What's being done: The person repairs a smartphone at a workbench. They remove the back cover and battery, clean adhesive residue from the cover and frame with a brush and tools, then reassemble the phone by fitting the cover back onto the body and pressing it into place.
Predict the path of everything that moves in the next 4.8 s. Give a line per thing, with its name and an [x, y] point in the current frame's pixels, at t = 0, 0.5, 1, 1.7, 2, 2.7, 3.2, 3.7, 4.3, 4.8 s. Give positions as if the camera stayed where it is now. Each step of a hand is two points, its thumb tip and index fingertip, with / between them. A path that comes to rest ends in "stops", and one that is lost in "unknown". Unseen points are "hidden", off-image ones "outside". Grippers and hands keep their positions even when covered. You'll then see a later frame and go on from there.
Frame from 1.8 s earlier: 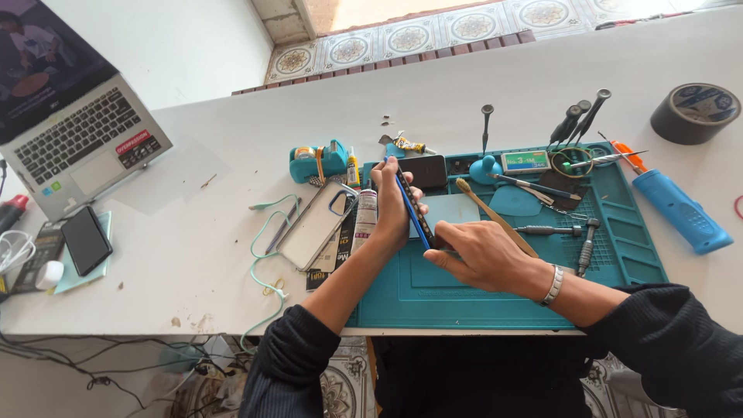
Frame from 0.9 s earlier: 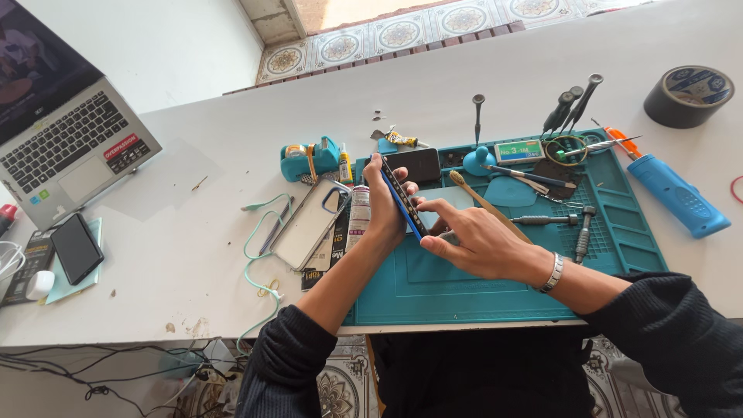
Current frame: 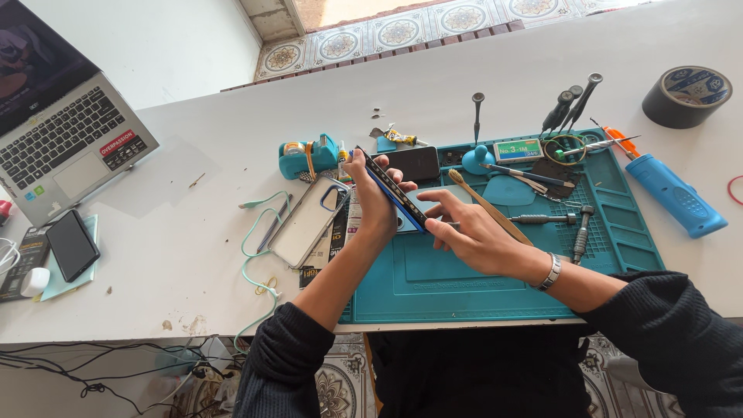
black phone body with exposed battery: [394, 189] [405, 180] [421, 165] [449, 135] [448, 138] [449, 141] [449, 140] [440, 138] [378, 160] [366, 161]
blue phone back cover: [389, 194] [396, 197] [399, 193] [400, 192] [409, 189] [429, 226] [426, 216] [418, 205] stops
clear plastic pry pick: [448, 224] hidden hidden hidden hidden hidden hidden hidden hidden [440, 199]
left hand: [354, 151]/[369, 158] [354, 151]/[371, 158] [353, 146]/[375, 147] [379, 138]/[397, 138] [405, 152]/[387, 143] [426, 259]/[430, 178] [440, 254]/[436, 193] [446, 212]/[421, 158] [347, 136]/[382, 122] [321, 141]/[372, 129]
right hand: [429, 220]/[419, 196] [442, 198]/[424, 193] [456, 175]/[448, 180] [491, 144]/[470, 150] [491, 145]/[468, 149] [493, 145]/[470, 154] [496, 143]/[472, 153] [497, 146]/[471, 160] [452, 184]/[442, 198] [438, 200]/[443, 167]

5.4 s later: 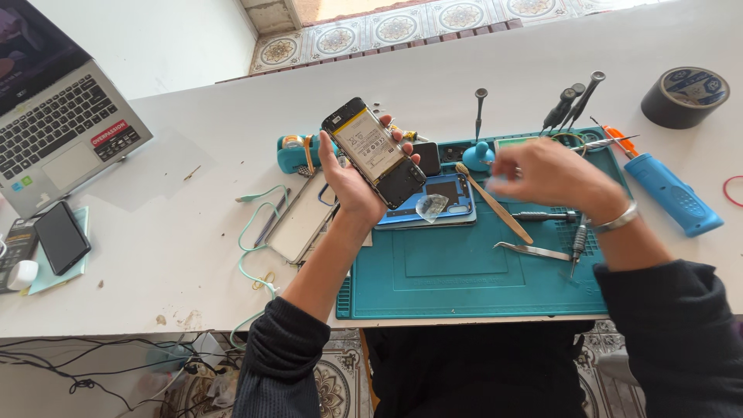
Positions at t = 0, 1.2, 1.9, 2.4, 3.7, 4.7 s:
black phone body with exposed battery: [374, 152] [406, 161] [477, 212] [451, 212] [446, 215] [445, 215]
wooden toothbrush: [495, 204] [495, 204] [495, 204] [495, 204] [440, 143] [446, 128]
dark precision screwdriver: [540, 216] [522, 145] [537, 126] [507, 136] [480, 153] [487, 156]
left hand: [318, 133]/[386, 119] [399, 147]/[411, 125] [394, 161]/[478, 158] [450, 188]/[472, 153] [445, 165]/[429, 173] [420, 154]/[389, 143]
right hand: [493, 192]/[501, 179] [492, 165]/[519, 162] [499, 153]/[520, 144] [491, 157]/[511, 157] [471, 164]/[481, 167] [469, 164]/[481, 169]

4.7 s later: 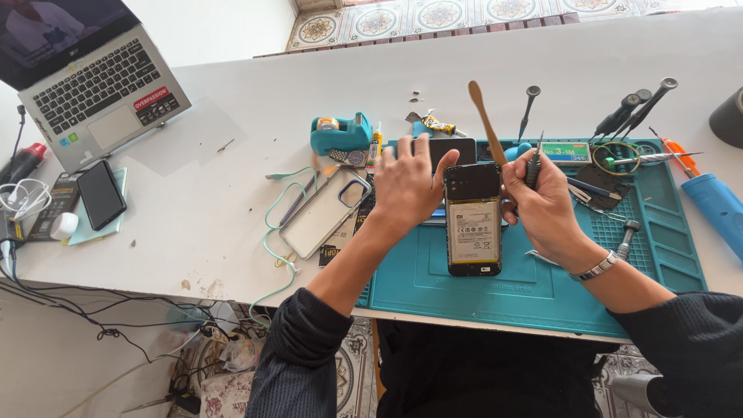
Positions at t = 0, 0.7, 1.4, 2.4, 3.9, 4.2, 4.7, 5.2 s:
black phone body with exposed battery: [474, 219] [486, 222] [444, 182] [454, 208] [456, 205] [457, 203] [456, 201] [446, 186]
wooden toothbrush: [490, 131] [533, 102] [476, 161] [481, 189] [482, 240] [495, 239] [495, 221] [489, 236]
dark precision screwdriver: [534, 167] [564, 157] [528, 179] [537, 184] [528, 213] [535, 205] [543, 185] [538, 207]
left hand: [455, 153]/[423, 138] [464, 162]/[522, 171] [394, 117]/[469, 113] [426, 146]/[492, 156] [443, 162]/[495, 160] [450, 163]/[496, 155] [460, 155]/[494, 156] [448, 141]/[474, 137]
right hand: [506, 169]/[518, 176] [537, 148]/[550, 159] [499, 173]/[504, 180] [508, 193]/[532, 201] [505, 238]/[551, 225] [507, 235]/[545, 216] [511, 209]/[528, 196] [500, 229]/[539, 217]

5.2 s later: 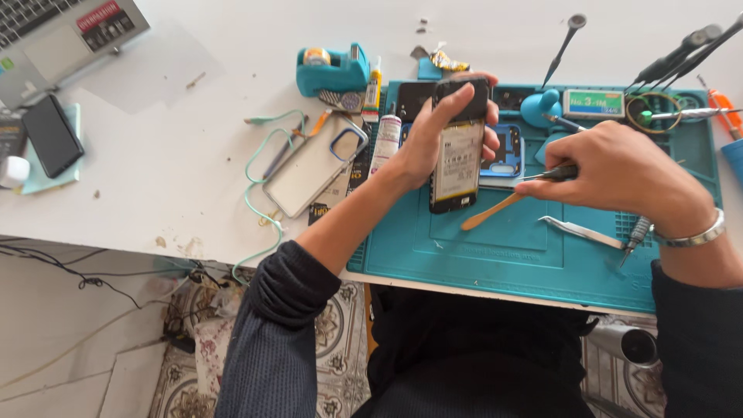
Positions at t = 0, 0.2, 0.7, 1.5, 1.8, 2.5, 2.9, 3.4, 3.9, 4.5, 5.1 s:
black phone body with exposed battery: [457, 145] [459, 143] [459, 144] [462, 147] [460, 149] [463, 150] [462, 153] [462, 153] [463, 152] [457, 162] [446, 168]
wooden toothbrush: [503, 206] [455, 239] [448, 243] [413, 321] [421, 338] [433, 344] [498, 149] [537, 170] [552, 118] [557, 126] [550, 130]
dark precision screwdriver: [560, 173] [506, 212] [494, 213] [448, 298] [440, 310] [452, 305] [575, 127] [605, 121] [619, 101] [573, 113] [561, 122]
left hand: [466, 91]/[496, 86] [468, 89]/[493, 80] [472, 94]/[494, 80] [476, 95]/[496, 82] [473, 96]/[494, 85] [457, 83]/[502, 87] [425, 75]/[506, 89] [444, 83]/[508, 92] [454, 80]/[512, 85] [467, 86]/[512, 109] [468, 82]/[511, 129]
right hand: [514, 197]/[558, 184] [478, 227]/[515, 211] [469, 229]/[509, 215] [447, 307]/[452, 278] [430, 301]/[454, 285] [449, 302]/[463, 282] [525, 141]/[551, 141] [563, 150]/[597, 137] [589, 107]/[608, 103] [562, 124]/[572, 93] [537, 136]/[539, 109]

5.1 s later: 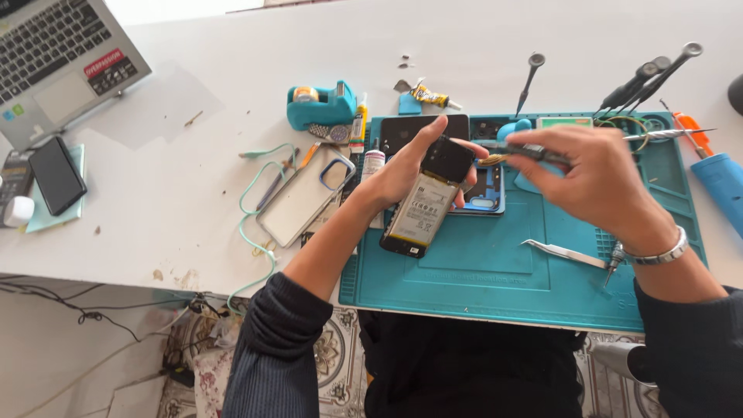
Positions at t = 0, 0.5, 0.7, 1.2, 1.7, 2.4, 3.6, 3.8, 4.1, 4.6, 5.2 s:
black phone body with exposed battery: [427, 197] [419, 248] [417, 240] [415, 262] [414, 266] [413, 267] [455, 180] [469, 172] [446, 250] [452, 261] [448, 262]
wooden toothbrush: [522, 159] [542, 157] stops
dark precision screwdriver: [532, 152] [539, 140] [536, 147] [513, 181] [509, 176] [507, 182] [532, 180] [510, 188] [477, 243] [474, 264] [472, 266]
left hand: [441, 119]/[487, 158] [491, 201]/[485, 248] [492, 200]/[481, 236] [486, 256]/[476, 274] [489, 279]/[465, 286] [487, 280]/[467, 287] [452, 144]/[453, 115] [428, 127]/[446, 112] [415, 101]/[427, 96] [453, 169]/[440, 143] [451, 192]/[436, 162]
right hand: [511, 165]/[511, 140] [524, 147]/[534, 137] [523, 151]/[534, 144] [498, 235]/[526, 183] [488, 228]/[505, 171] [494, 235]/[513, 184] [484, 217]/[520, 188] [473, 230]/[506, 193] [470, 286]/[473, 237] [475, 300]/[481, 253] [464, 300]/[470, 248]

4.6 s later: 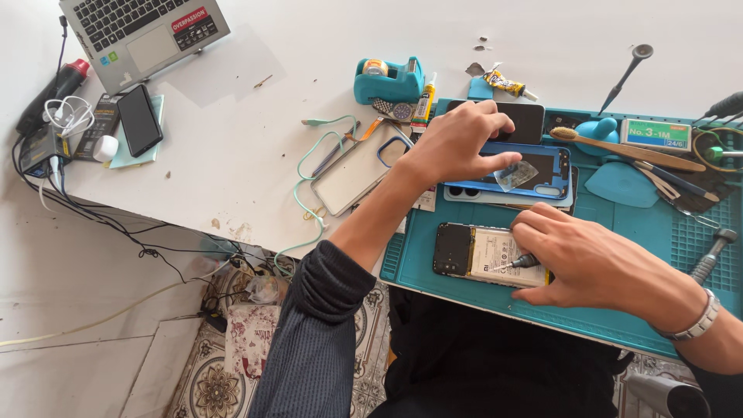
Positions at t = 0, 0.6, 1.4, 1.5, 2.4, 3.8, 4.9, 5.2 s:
dark precision screwdriver: [524, 261] [522, 263] [619, 169] [616, 168] [592, 201] hidden hidden hidden
clear plastic pry pick: [515, 175] [515, 176] [516, 181] [516, 178] [574, 154] hidden hidden hidden
left hand: [517, 160]/[507, 131] [511, 184]/[499, 151] [509, 196]/[498, 171] [511, 194]/[504, 167] [538, 170]/[525, 140] [506, 219]/[481, 178] [462, 216]/[482, 152] [461, 217]/[480, 151]
right hand: [518, 298]/[533, 251] [507, 295]/[522, 244] [597, 180]/[631, 176] [597, 183]/[632, 176] [593, 157]/[598, 159] [538, 228]/[547, 164] [541, 234]/[553, 178] [541, 232]/[554, 161]

